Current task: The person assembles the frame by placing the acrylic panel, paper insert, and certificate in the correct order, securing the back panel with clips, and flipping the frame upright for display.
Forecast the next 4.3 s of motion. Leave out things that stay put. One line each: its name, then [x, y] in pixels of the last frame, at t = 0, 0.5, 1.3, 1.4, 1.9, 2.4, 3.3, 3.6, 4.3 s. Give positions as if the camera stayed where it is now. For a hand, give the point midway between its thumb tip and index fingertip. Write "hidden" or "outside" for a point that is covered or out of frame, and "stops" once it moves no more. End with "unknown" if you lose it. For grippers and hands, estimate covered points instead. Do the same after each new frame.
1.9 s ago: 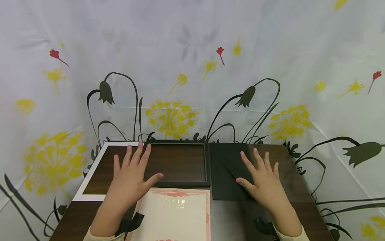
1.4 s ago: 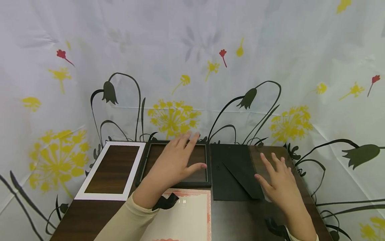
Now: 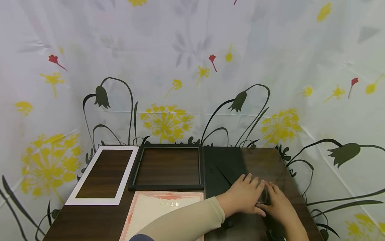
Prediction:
left hand: [257, 197] [256, 202] [255, 200] [255, 200] [255, 203] [253, 205] [253, 200] [251, 200] [255, 196]
right hand: [251, 191] [250, 198] [253, 197] [254, 197] [255, 198] [266, 203] [266, 199] [260, 194] [270, 193]

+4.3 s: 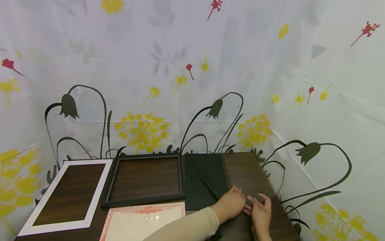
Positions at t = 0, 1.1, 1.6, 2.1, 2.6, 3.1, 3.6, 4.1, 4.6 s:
clear acrylic panel: [249, 176] [262, 173] [243, 167] [219, 167] [196, 168] [177, 167] [164, 173] [158, 171] [150, 174]
left hand: [236, 199] [220, 162] [194, 157] [177, 167] [155, 176] [136, 179] [125, 181] [119, 175] [111, 179]
right hand: [249, 195] [260, 188] [254, 186] [242, 183] [222, 178] [202, 178] [188, 180] [181, 172] [175, 172]

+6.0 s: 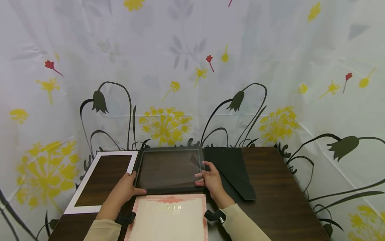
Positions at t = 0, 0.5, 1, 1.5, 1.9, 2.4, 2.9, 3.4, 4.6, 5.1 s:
right hand: [195, 165] [194, 165] [194, 165] [193, 165] [192, 167] [190, 167] [192, 168] [193, 171] [192, 175] [191, 174]

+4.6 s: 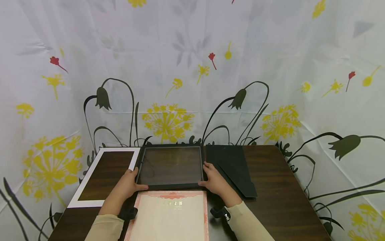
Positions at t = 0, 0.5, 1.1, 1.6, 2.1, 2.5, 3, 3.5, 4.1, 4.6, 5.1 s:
left hand: [136, 176] [137, 175] [136, 176] [137, 176] [135, 178] [120, 179] [79, 197] [73, 205] [65, 210] stops

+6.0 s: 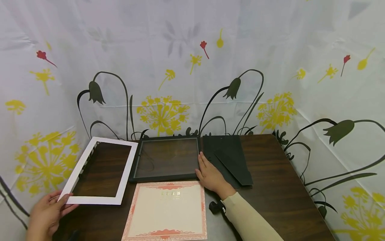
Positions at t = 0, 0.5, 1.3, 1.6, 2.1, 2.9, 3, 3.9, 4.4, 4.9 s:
white paper mat insert: [101, 169] [111, 168] [126, 168] [134, 169] [143, 168] [152, 166] [153, 165] [160, 161] [163, 160] [165, 160]

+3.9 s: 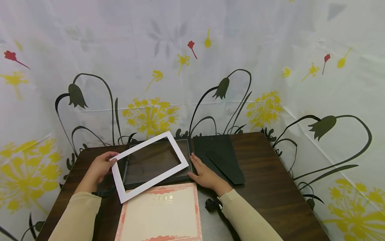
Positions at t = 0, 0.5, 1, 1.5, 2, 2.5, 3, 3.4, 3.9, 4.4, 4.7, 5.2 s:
white paper mat insert: [150, 165] [154, 164] [156, 164] [157, 164] [160, 161] [162, 161] [162, 160] stops
left hand: [112, 157] [118, 152] [122, 149] [126, 146] [129, 144] [129, 143] [130, 139] [130, 137] [120, 153] [124, 168] [122, 173] [123, 173]

